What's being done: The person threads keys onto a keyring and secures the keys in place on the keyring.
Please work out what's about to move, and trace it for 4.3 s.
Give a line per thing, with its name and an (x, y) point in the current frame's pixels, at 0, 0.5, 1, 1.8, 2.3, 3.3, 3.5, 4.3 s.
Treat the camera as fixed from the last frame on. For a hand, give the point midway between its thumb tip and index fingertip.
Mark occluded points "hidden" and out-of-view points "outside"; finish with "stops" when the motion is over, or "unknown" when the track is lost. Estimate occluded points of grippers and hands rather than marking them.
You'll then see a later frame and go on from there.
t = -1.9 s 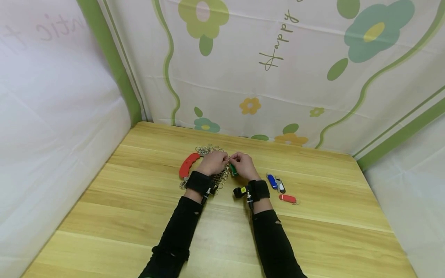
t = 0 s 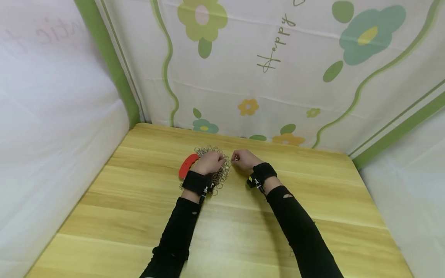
key with blue tag: hidden hidden hidden (271, 181) (269, 177) (268, 183) (267, 183) (256, 179)
left hand: (222, 164) (213, 165) (213, 170) (223, 170) (227, 169) (230, 170) (230, 170) (227, 173)
right hand: (232, 163) (233, 163) (250, 163) (272, 179) (270, 175) (264, 175) (263, 175) (254, 173)

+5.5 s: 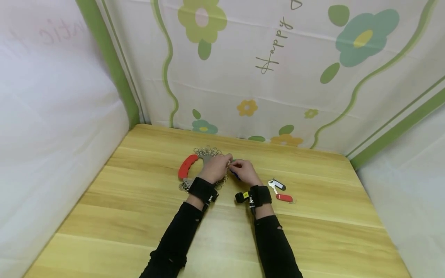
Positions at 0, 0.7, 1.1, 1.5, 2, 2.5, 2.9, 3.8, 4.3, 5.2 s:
left hand: (229, 165) (226, 168) (227, 168) (227, 168) (224, 167) (225, 168) (226, 169) (225, 171) stops

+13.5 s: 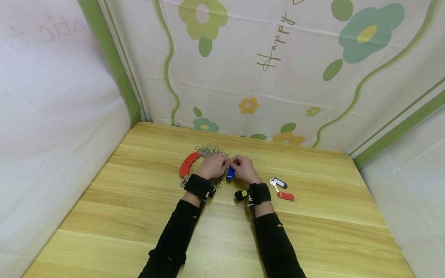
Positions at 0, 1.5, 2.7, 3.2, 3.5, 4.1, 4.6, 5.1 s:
key with blue tag: (230, 174) (232, 174) (234, 175) (235, 174) (236, 172) (236, 170) (240, 171) (240, 171)
left hand: (226, 168) (226, 169) (227, 169) (224, 168) (217, 167) (207, 167) (210, 168) (215, 173)
right hand: (229, 165) (230, 165) (228, 167) (233, 170) (234, 169) (236, 169) (257, 172) (277, 181)

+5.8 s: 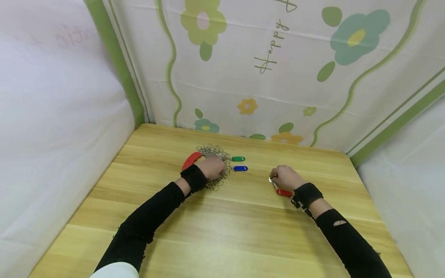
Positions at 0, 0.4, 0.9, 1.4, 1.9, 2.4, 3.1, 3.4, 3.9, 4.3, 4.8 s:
key with black tag: (273, 181) (272, 181) (272, 182) (272, 179) (266, 176) (250, 176) (239, 173) (237, 176) (232, 179) stops
left hand: (218, 171) (222, 176) (225, 177) (227, 175) (226, 170) (228, 172) (225, 171) (226, 173) (227, 169) (227, 171) (223, 171)
right hand: (271, 179) (272, 178) (273, 179) (273, 176) (263, 171) (248, 170) (234, 167) (230, 168) (225, 171) stops

